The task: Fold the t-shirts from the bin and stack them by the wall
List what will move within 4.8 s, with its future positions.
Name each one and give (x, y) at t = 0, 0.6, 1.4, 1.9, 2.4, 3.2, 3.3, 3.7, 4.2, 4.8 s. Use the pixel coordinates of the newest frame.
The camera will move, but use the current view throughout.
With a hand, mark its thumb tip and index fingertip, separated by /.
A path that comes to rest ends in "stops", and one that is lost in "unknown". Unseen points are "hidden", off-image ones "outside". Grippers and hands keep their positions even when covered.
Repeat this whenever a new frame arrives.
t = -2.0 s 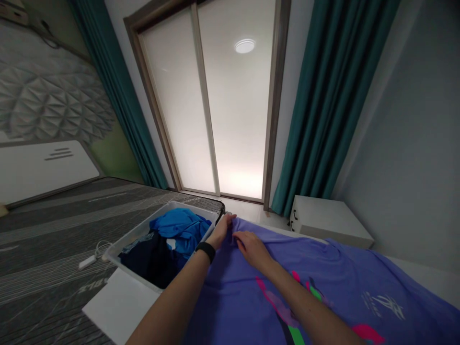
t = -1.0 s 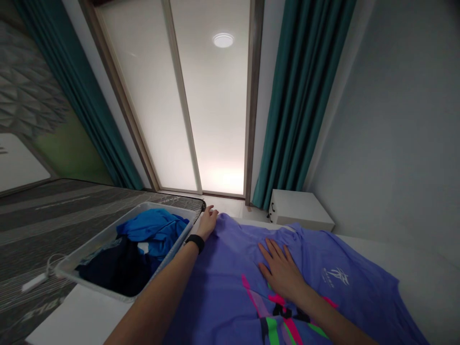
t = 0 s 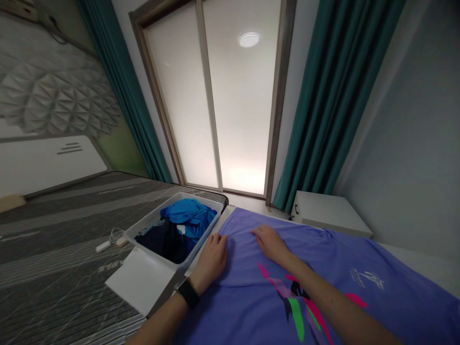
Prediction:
purple t-shirt with colorful print: (289, 286) (284, 282) (286, 279) (286, 279) (286, 279) (286, 279) (286, 279) (288, 276) (293, 268) (294, 265)
left hand: (222, 249)/(228, 237) (218, 256)/(222, 246) (225, 284)/(234, 261) (260, 272)/(262, 250) (278, 277)/(279, 255) (289, 228)/(285, 219) (294, 228)/(293, 221) (293, 219)/(293, 221) (289, 211)/(291, 210) (314, 237)/(311, 227)
right hand: (258, 235)/(251, 234) (230, 224)/(226, 226) (241, 232)/(241, 221) (261, 244)/(259, 230) (370, 277)/(368, 261) (368, 263)/(369, 253) (366, 253)/(362, 249) (371, 234)/(367, 235) (393, 235)/(391, 229) (364, 259)/(364, 245)

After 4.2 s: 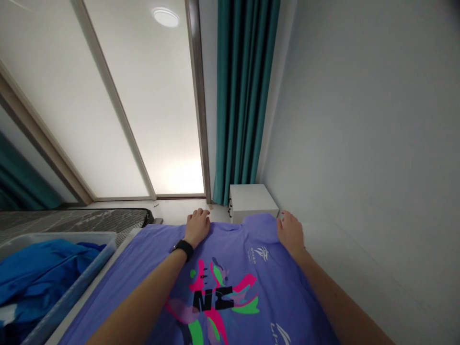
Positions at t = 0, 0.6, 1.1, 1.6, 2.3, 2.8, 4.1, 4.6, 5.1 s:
purple t-shirt with colorful print: (198, 297) (197, 296) (197, 296) (197, 296) (182, 330) (185, 325) (186, 338) (188, 331) (188, 334)
left hand: (208, 219)/(211, 216) (229, 241)/(229, 229) (200, 234)/(197, 224) (252, 305)/(255, 274) outside (268, 343)/outside outside outside outside
right hand: (282, 219)/(281, 213) (267, 246)/(268, 231) (258, 253)/(256, 238) (258, 264)/(253, 246) outside outside outside/(320, 318) (324, 335)/(313, 308) outside/(320, 320)

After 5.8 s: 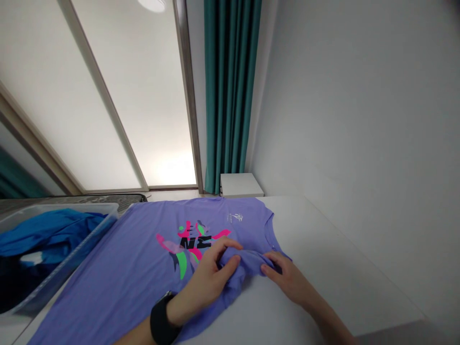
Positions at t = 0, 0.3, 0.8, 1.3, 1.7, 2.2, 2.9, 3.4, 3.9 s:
purple t-shirt with colorful print: (180, 249) (176, 249) (174, 253) (170, 255) (182, 250) (186, 253) (187, 253) (186, 253) (183, 254)
left hand: (237, 259)/(240, 254) (230, 222)/(229, 217) (205, 226)/(208, 224) unknown
right hand: (263, 265)/(261, 264) (262, 230)/(260, 236) (255, 243)/(249, 227) (265, 225)/(261, 217) (277, 236)/(274, 238) (262, 250)/(255, 250) (264, 278)/(260, 287) (241, 259)/(236, 263) (269, 282)/(266, 282)

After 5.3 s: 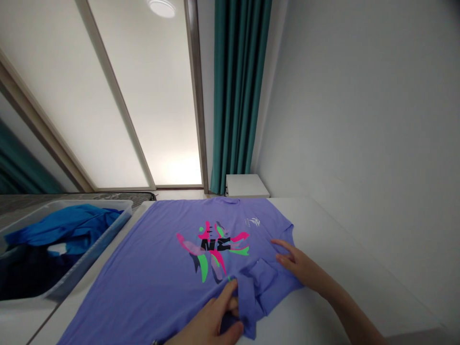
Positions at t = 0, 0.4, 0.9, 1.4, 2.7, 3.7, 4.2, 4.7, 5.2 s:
left hand: (242, 328)/(246, 283) (241, 337)/(260, 315) (226, 295)/(233, 263) (228, 305)/(233, 266) (240, 266)/(250, 251) (253, 325)/(263, 319) outside/(269, 331) (229, 289)/(244, 268) (232, 283)/(245, 259)
right hand: (277, 257)/(271, 244) (289, 261)/(280, 253) (292, 264)/(279, 249) (296, 273)/(288, 260) (270, 248)/(267, 235) (292, 260)/(286, 250) (262, 284)/(256, 255) (248, 290)/(245, 256) (247, 315)/(246, 270)

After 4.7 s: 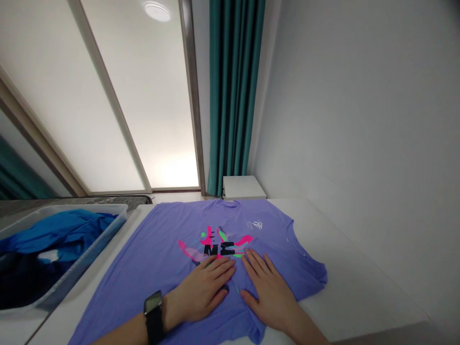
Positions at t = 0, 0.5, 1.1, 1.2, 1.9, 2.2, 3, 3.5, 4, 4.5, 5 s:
left hand: (225, 290)/(240, 270) (228, 285)/(240, 260) (221, 327)/(229, 277) (211, 303)/(219, 267) (198, 250)/(201, 231) (247, 331)/(267, 306) (273, 292)/(280, 266) (280, 270)/(284, 250) (287, 253)/(286, 235) (288, 228)/(289, 218) (283, 220)/(285, 213)
right hand: (243, 291)/(240, 258) (243, 317)/(242, 271) (240, 312)/(239, 268) (242, 315)/(240, 269) (238, 278)/(239, 252) (257, 269)/(247, 250) (280, 276)/(275, 253) (296, 274)/(294, 257) (289, 269)/(294, 250) (283, 257)/(285, 240) (285, 253)/(285, 238)

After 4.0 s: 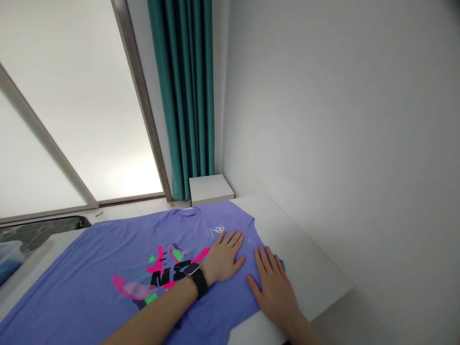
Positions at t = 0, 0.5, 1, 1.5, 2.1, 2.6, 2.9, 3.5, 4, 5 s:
left hand: (246, 259)/(246, 239) (249, 230)/(251, 218) (244, 222)/(246, 214) (236, 228)/(238, 216) (236, 229)/(238, 216) (236, 228)/(238, 217) (237, 227)/(241, 217) (246, 235)/(248, 221) (261, 313)/(272, 284) (261, 302)/(269, 269)
right hand: (249, 276)/(255, 252) (243, 264)/(246, 244) (245, 259)/(246, 241) (238, 228)/(245, 216) (240, 228)/(246, 217) (240, 228)/(247, 216) (242, 233)/(247, 220) (273, 257)/(272, 242) (286, 273)/(275, 270) (272, 281)/(265, 283)

